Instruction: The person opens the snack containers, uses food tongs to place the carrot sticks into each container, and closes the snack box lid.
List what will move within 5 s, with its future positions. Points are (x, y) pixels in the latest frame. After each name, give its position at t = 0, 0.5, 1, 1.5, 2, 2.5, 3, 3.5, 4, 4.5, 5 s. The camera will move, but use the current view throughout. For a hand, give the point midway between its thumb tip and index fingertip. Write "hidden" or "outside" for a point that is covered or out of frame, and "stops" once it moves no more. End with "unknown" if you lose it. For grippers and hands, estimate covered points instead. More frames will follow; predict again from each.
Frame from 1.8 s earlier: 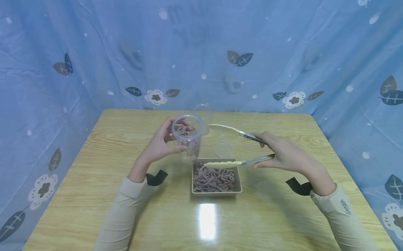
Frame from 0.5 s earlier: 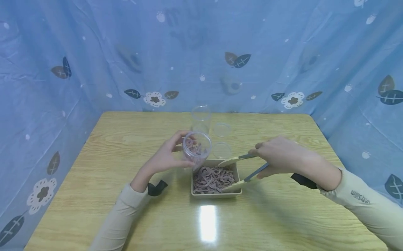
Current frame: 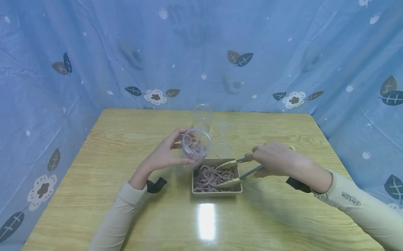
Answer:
clear plastic jar: (196, 147) (196, 147) (195, 147) (192, 150) (187, 155) (193, 161) (201, 165) (196, 160) (189, 144) (186, 137) (189, 139)
metal tongs with cream tips: (244, 168) (243, 166) (245, 164) (250, 163) (249, 163) (249, 160) (237, 158) (238, 155) (258, 152) (256, 162) (248, 162)
bunch of purple snack sticks: hidden hidden hidden (215, 169) (211, 166) (208, 163) (204, 160) hidden hidden hidden hidden
left hand: (194, 146) (194, 146) (193, 147) (192, 152) (191, 157) (197, 162) (210, 167) (203, 163) (188, 144) (184, 137) (190, 137)
right hand: (253, 171) (252, 168) (254, 166) (261, 164) (262, 165) (263, 161) (250, 159) (250, 156) (271, 155) (263, 164) (255, 163)

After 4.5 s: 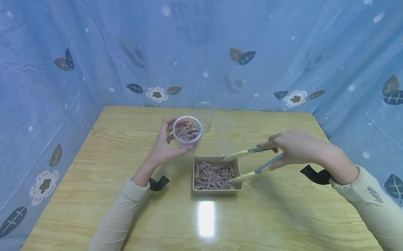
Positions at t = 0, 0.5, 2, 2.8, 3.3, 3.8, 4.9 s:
clear plastic jar: (188, 135) (190, 136) (192, 137) (192, 138) (192, 141) (193, 146) (198, 151)
metal tongs with cream tips: (257, 160) (249, 159) (243, 160) (244, 158) (249, 157) (256, 156) (238, 143)
bunch of purple snack sticks: hidden hidden hidden (221, 170) (223, 168) (222, 166) (201, 150)
left hand: (185, 134) (191, 134) (192, 138) (193, 138) (193, 141) (196, 147) (204, 153)
right hand: (265, 162) (256, 161) (252, 163) (252, 160) (260, 157) (269, 156) (252, 144)

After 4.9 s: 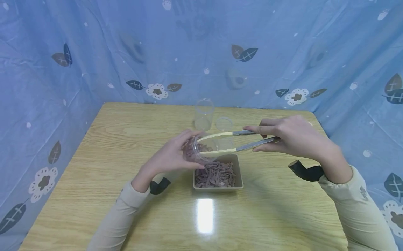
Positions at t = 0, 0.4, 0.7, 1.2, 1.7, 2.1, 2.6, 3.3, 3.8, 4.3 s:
clear plastic jar: (199, 149) (194, 140) (187, 133) (190, 135) (192, 137) (192, 138) (193, 139) (193, 139) (194, 141) (195, 143)
metal tongs with cream tips: (239, 141) (256, 133) (262, 145) (254, 161) (248, 161) (242, 162) (242, 162) (244, 161) (247, 161) (252, 160)
left hand: (204, 150) (195, 139) (188, 133) (190, 135) (192, 137) (192, 137) (193, 138) (193, 139) (195, 140) (197, 144)
right hand: (253, 142) (271, 135) (277, 146) (262, 163) (256, 163) (255, 169) (256, 166) (254, 165) (257, 163) (265, 163)

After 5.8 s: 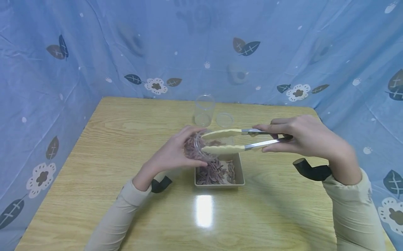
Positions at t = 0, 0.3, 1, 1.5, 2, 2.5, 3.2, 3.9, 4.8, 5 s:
clear plastic jar: (201, 146) (202, 145) (200, 138) (187, 127) (187, 127) (187, 128) (189, 129) (192, 131) stops
metal tongs with cream tips: (246, 139) (245, 139) (242, 134) (258, 128) (258, 147) (256, 157) (247, 162) (246, 158) stops
left hand: (208, 147) (208, 146) (203, 138) (187, 126) (187, 124) (186, 123) (189, 125) (193, 129) stops
right hand: (263, 142) (262, 141) (259, 138) (273, 134) (271, 151) (268, 158) (256, 163) stops

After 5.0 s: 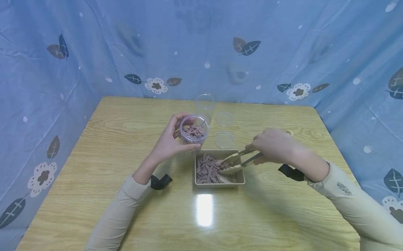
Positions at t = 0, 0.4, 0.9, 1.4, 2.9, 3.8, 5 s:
clear plastic jar: (194, 132) (195, 135) (199, 142) (202, 147) (201, 145) (200, 144) (198, 132)
metal tongs with cream tips: (244, 157) (252, 155) (265, 140) (253, 139) (251, 138) (245, 141) (234, 135)
bunch of purple snack sticks: (225, 165) (225, 161) (226, 140) (212, 143) hidden hidden hidden
left hand: (195, 131) (198, 134) (204, 142) (210, 147) (209, 144) (207, 143) (202, 132)
right hand: (253, 161) (263, 157) (282, 142) (271, 140) (269, 140) (264, 144) (248, 139)

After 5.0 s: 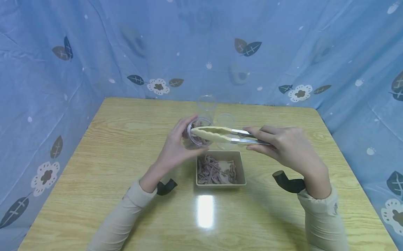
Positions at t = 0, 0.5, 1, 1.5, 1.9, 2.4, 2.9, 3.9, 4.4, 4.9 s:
clear plastic jar: (199, 133) (190, 126) (182, 119) (180, 112) (179, 109) stops
metal tongs with cream tips: (235, 136) (249, 126) (254, 123) (257, 122) (257, 122) (259, 122) (264, 121) (259, 125) (262, 126) (260, 129)
clear plastic jar: (207, 109) (207, 109) (207, 109) (207, 109) (207, 109) (207, 109) (207, 109) (206, 111) (205, 113) (201, 116)
left hand: (203, 133) (193, 123) (183, 111) (181, 103) (179, 99) (176, 95) (198, 99) (206, 102) (208, 104) (204, 108)
right hand: (249, 139) (264, 131) (267, 127) (270, 127) (270, 127) (272, 127) (277, 127) (273, 129) (274, 129) (272, 132)

